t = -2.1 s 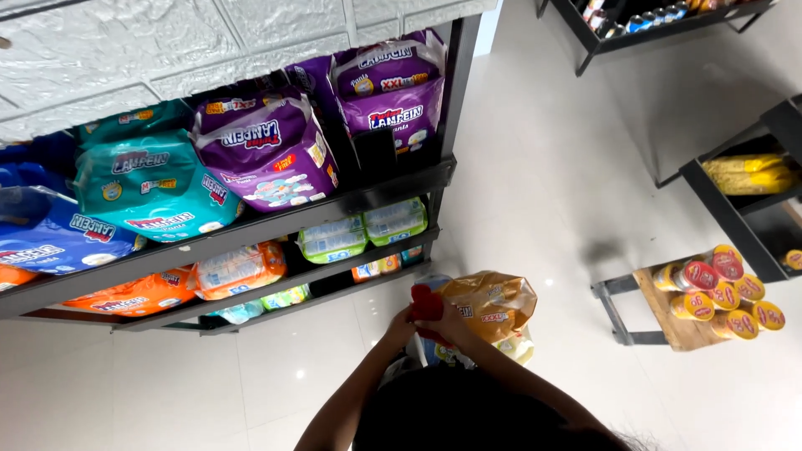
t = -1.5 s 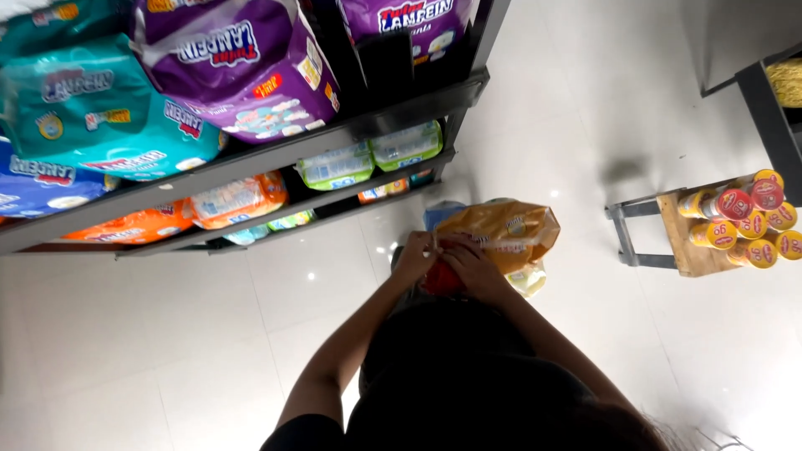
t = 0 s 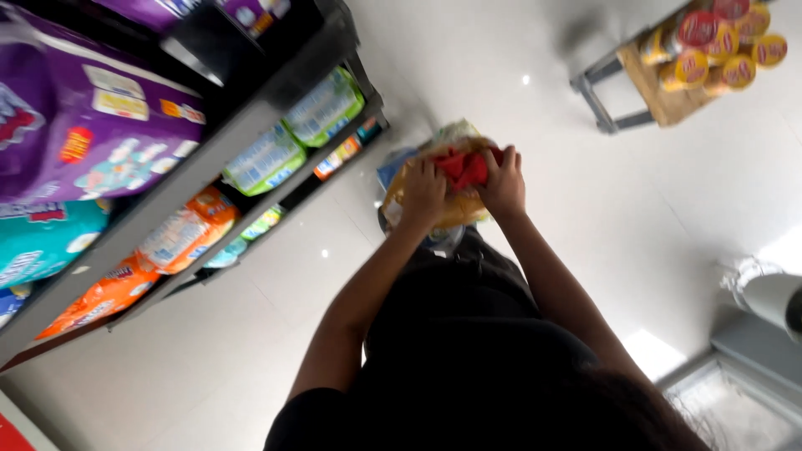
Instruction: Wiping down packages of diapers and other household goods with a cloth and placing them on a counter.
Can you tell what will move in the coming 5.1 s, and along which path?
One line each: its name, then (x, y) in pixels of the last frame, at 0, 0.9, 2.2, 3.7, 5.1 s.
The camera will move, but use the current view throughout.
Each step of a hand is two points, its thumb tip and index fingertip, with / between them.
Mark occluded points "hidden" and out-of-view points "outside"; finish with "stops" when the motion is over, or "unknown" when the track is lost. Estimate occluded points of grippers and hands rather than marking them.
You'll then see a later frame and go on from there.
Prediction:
red cloth: (465, 168) (487, 169) (483, 167) (550, 110) (440, 276)
gold Lampein diaper pack: (441, 190) (506, 158) (500, 204) (566, 203) (427, 368)
left hand: (448, 185)/(440, 167) (474, 187)/(455, 156) (467, 238)/(449, 215) (558, 218)/(488, 215) (392, 349)/(364, 337)
right hand: (474, 185)/(483, 148) (493, 191)/(490, 150) (498, 176)/(502, 151) (554, 141)/(552, 105) (425, 265)/(411, 260)

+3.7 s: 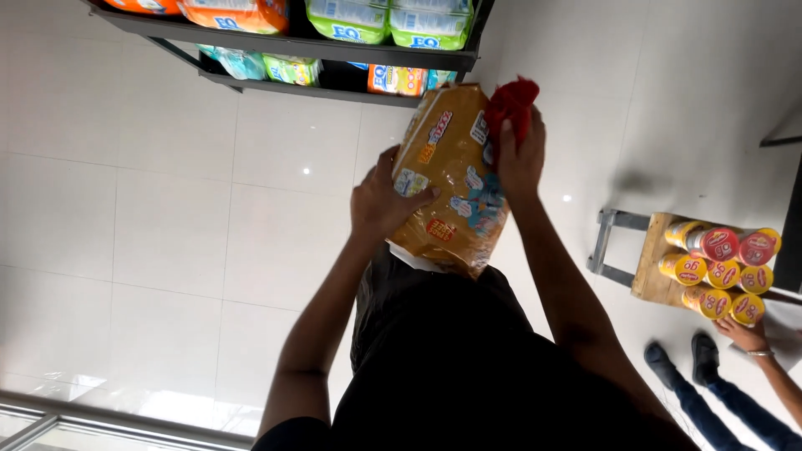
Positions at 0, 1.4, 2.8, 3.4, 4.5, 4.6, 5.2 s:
red cloth: (510, 108) (314, 159) (335, 104) (325, 162) (342, 85) (332, 112) (353, 93)
gold Lampein diaper pack: (449, 179) (249, 192) (293, 210) (304, 264) (254, 192) (231, 183) (247, 201)
left hand: (438, 194)/(395, 150) (204, 151)/(204, 139) (267, 185)/(237, 86) (213, 313)/(220, 229) (156, 194)/(164, 158) (140, 194)/(144, 158) (150, 215)/(183, 174)
right hand: (491, 135)/(515, 107) (305, 131)/(307, 130) (346, 106)/(355, 111) (332, 179)/(323, 183) (288, 128)/(304, 103) (269, 158)/(286, 133) (303, 132)/(327, 84)

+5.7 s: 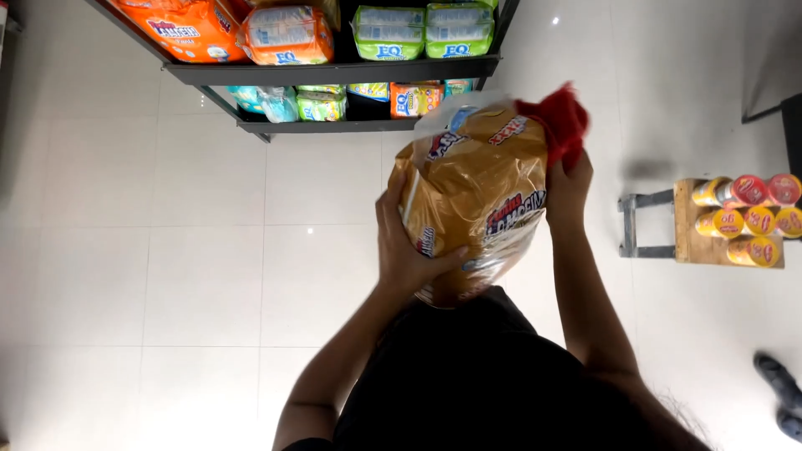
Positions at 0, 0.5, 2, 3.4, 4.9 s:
red cloth: (560, 121) (508, 161) (443, 249) (543, 144) (482, 276)
gold Lampein diaper pack: (471, 200) (442, 183) (368, 161) (467, 195) (424, 179)
left hand: (467, 254)/(389, 180) (466, 237)/(433, 176) (292, 215)/(309, 176) (410, 129)/(453, 125) (405, 163)/(421, 162)
right hand: (544, 156)/(543, 142) (498, 188)/(506, 153) (431, 239)/(439, 194) (524, 138)/(519, 107) (500, 280)/(490, 185)

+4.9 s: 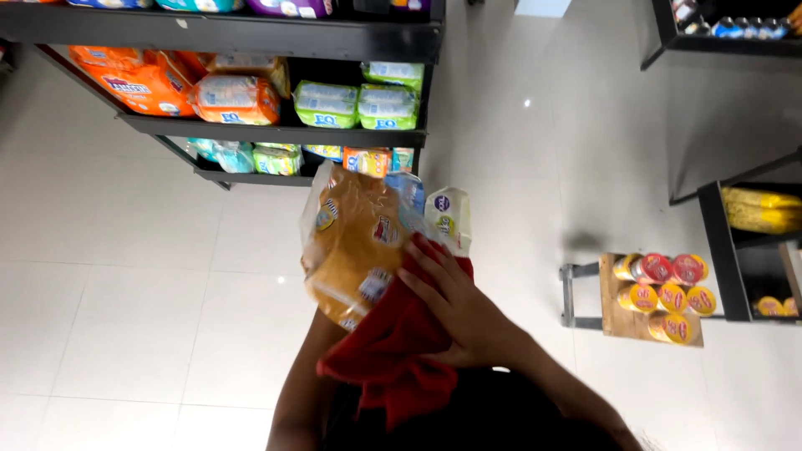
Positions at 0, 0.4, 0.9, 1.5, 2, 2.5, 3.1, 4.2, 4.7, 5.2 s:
red cloth: (395, 345) (461, 245) (378, 186) (517, 14) outside outside outside (466, 45) (483, 243) (505, 279)
gold Lampein diaper pack: (363, 244) (388, 262) (325, 185) outside outside outside outside outside hidden hidden
left hand: (354, 226)/(373, 227) (293, 258)/(319, 247) (292, 182)/(271, 163) outside outside outside outside (439, 36)/(428, 10) (447, 255)/(445, 240) (450, 303)/(440, 284)
right hand: (415, 350)/(408, 258) (458, 248)/(451, 239) (373, 197)/(396, 179) outside outside outside outside (473, 70)/(494, 26) (486, 242)/(492, 227) (517, 272)/(517, 266)

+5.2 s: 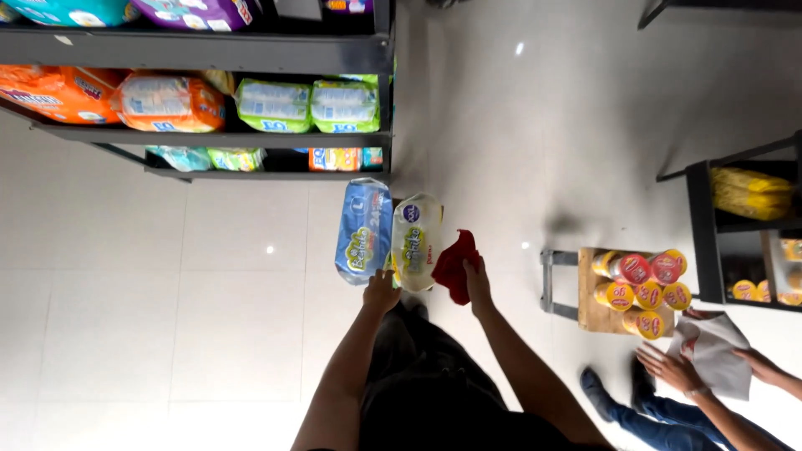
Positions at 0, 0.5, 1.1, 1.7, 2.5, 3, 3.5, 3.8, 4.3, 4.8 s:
red cloth: (455, 267) (449, 291) (444, 294) (475, 269) (488, 270) (484, 297) (490, 297) (485, 309) (508, 312) (517, 308)
white and green Bechiko diaper pack: (417, 241) (417, 241) (410, 244) (395, 243) (449, 291) (468, 320) (490, 320) (493, 319) (509, 321) (525, 344)
left hand: (401, 291)/(392, 271) (391, 290)/(384, 273) (433, 265)/(411, 256) (398, 255)/(392, 258) (428, 257)/(432, 253) (425, 260)/(393, 215) (451, 266)/(437, 267) (485, 266)/(448, 280) (475, 268)/(450, 297) (477, 340)/(461, 361)
right hand: (466, 260)/(468, 253) (461, 292)/(460, 278) (453, 295)/(453, 282) (486, 270)/(486, 255) (465, 256)/(464, 238) (465, 303)/(474, 279) (473, 301)/(480, 276) (483, 323)/(478, 292) (507, 308)/(504, 268) (469, 321)/(525, 268)

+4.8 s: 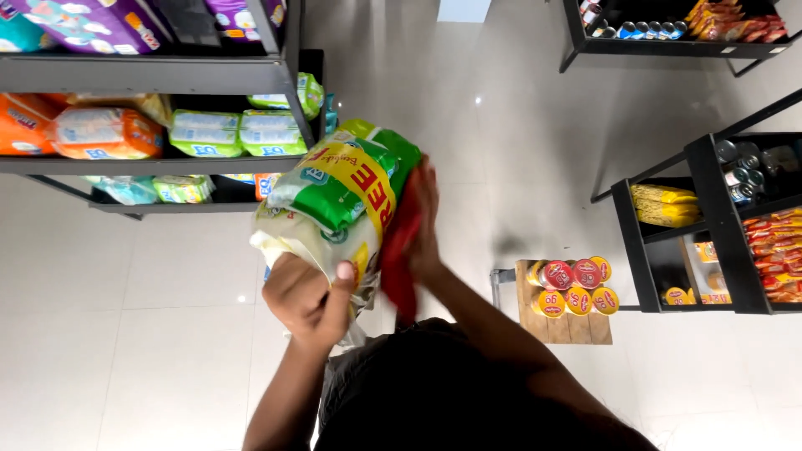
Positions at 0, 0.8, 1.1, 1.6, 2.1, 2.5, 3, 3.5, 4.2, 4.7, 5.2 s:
red cloth: (401, 244) (235, 381) (285, 312) (286, 383) (387, 315) (324, 437) (402, 297) (308, 279) (231, 312) (192, 341) (130, 300)
white and green Bechiko diaper pack: (338, 213) (176, 300) (149, 314) (144, 348) (266, 346) (283, 362) (297, 338) (242, 372) (31, 424) (88, 354) (78, 370)
left hand: (340, 255)/(333, 282) (144, 325)/(159, 350) (161, 360)/(176, 370) (168, 408)/(190, 395) (290, 406)/(292, 417) (286, 385)/(276, 417) (278, 370)/(269, 387) (141, 363)/(149, 363) outside outside/(27, 361) (43, 354)/(65, 348)
right hand: (360, 263)/(402, 201) (238, 381)/(224, 363) (230, 369)/(237, 308) (285, 414)/(287, 355) (360, 303)/(405, 269) (296, 435)/(321, 351) (389, 301)/(405, 243) (321, 254)/(281, 261) (181, 296)/(190, 284) (167, 334)/(166, 311) (98, 312)/(67, 281)

